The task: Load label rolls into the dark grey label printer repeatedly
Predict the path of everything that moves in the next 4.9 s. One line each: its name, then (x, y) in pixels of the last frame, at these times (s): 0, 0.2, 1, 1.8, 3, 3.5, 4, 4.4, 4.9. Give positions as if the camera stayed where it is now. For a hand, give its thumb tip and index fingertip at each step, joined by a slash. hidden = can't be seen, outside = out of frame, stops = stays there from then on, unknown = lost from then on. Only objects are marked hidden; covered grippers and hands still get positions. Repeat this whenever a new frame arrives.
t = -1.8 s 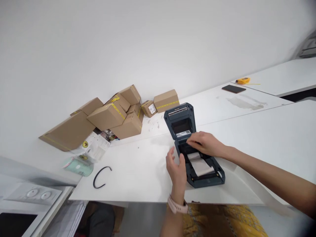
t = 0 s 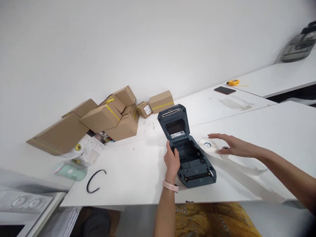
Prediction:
dark grey label printer: (187, 150) (186, 150) (185, 150) (182, 146) (183, 147) (184, 149) (185, 152) (188, 160) (190, 160)
large white label roll: (207, 147) (208, 147) (202, 148) (183, 152) (185, 154) (184, 155) (185, 154) hidden hidden
left hand: (175, 149)/(169, 141) (175, 149)/(169, 141) (174, 149)/(170, 140) (173, 149)/(178, 146) (177, 150)/(175, 141) (172, 183)/(171, 178) (198, 196)/(205, 202) (199, 196)/(206, 203) (176, 177)/(166, 167)
right hand: (218, 150)/(209, 137) (215, 153)/(203, 140) (207, 155)/(195, 143) (188, 160)/(178, 149) (184, 162)/(174, 147) (182, 141)/(179, 137) (184, 108)/(178, 114) (203, 171)/(194, 165) (203, 167)/(205, 154)

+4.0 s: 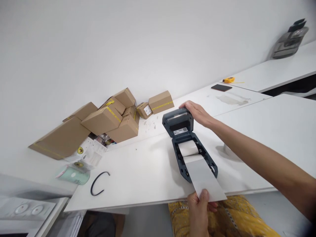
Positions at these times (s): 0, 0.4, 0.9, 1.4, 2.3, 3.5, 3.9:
dark grey label printer: (189, 146) (191, 154) stops
left hand: (204, 188)/(211, 195) (205, 187)/(212, 195) (181, 172)/(171, 164) (187, 165)/(171, 160) (193, 189)/(209, 206) (196, 180)/(177, 168) unknown
right hand: (185, 104)/(179, 111) (207, 164)/(198, 159) (207, 160)/(207, 148) (208, 162)/(206, 149) (221, 157)/(207, 153) (196, 168)/(192, 160) (210, 164)/(204, 150)

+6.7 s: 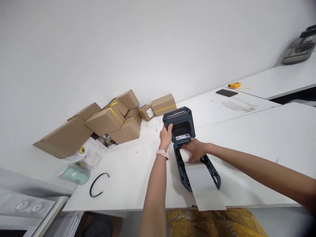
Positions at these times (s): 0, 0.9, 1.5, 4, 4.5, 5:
small white label roll: (232, 154) (232, 154) (232, 154) (191, 153) (193, 163) (192, 163)
large white label roll: (189, 155) (220, 141) (214, 146) stops
left hand: (171, 124)/(169, 122) (179, 145)/(172, 139) (185, 149)/(174, 141) (189, 168)/(190, 158) (203, 189)/(208, 190) (202, 193)/(209, 192)
right hand: (191, 164)/(180, 150) (227, 144)/(213, 135) (231, 143)/(219, 135) (187, 158)/(185, 156) (190, 161)/(189, 160) (188, 105)/(185, 101)

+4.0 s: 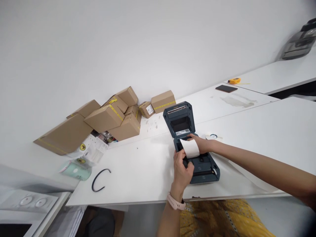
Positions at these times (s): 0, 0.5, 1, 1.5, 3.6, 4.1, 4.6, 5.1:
dark grey label printer: (190, 145) (189, 146) (189, 146) (193, 150) (194, 157) (195, 155) (192, 155) (194, 152)
small white label roll: (191, 147) (193, 156) (192, 157) (192, 156) hidden hidden hidden hidden
left hand: (189, 162)/(190, 152) (203, 181)/(208, 182) (201, 184)/(209, 183) (198, 185)/(207, 185) (204, 180)/(208, 196) (200, 195)/(205, 210) (200, 180)/(177, 169) (198, 180)/(178, 166)
right hand: (187, 152)/(185, 150) (190, 155)/(189, 155) (189, 99)/(185, 96) (201, 135)/(192, 131) (219, 165)/(210, 155) (213, 171)/(205, 163) (199, 170)/(195, 162) (205, 164)/(207, 142)

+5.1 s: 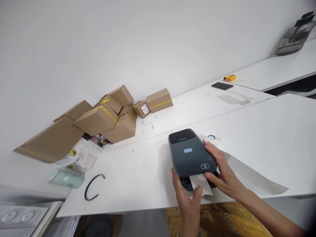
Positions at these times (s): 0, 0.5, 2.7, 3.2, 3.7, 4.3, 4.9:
dark grey label printer: (192, 157) (186, 149) (187, 149) (187, 149) (187, 149) (181, 145) (184, 147)
small white label roll: hidden (189, 158) (230, 145) hidden hidden hidden (229, 147)
large white label roll: (212, 140) (212, 140) (212, 140) (212, 141) (204, 135) (185, 155) (186, 153)
left hand: (196, 186)/(175, 171) (193, 185)/(180, 169) (175, 148)/(170, 140) (176, 148)/(171, 140) (176, 149)/(173, 140) (175, 149)/(178, 145) (176, 149)/(178, 145)
right hand: (203, 170)/(205, 146) (176, 109)/(177, 103) (228, 148)/(225, 144) (220, 146)/(207, 132) (207, 144)/(196, 130) (190, 164)/(178, 150) (186, 162)/(176, 148)

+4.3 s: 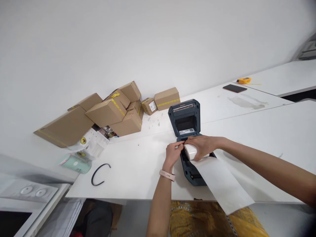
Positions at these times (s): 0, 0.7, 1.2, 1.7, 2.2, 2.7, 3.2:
dark grey label printer: (191, 141) (194, 143) (197, 144) (199, 146) (199, 156) stops
left hand: (182, 145)/(185, 142) (183, 145)/(186, 142) (178, 172)/(174, 167) (216, 197)/(219, 203) (215, 199)/(220, 205) (191, 176)/(178, 166) (194, 172)/(182, 163)
right hand: (197, 161)/(185, 147) (193, 159)/(183, 145) (199, 125)/(193, 123) (198, 106)/(190, 111) (214, 168)/(204, 164) (213, 167)/(217, 153) (213, 168)/(214, 155)

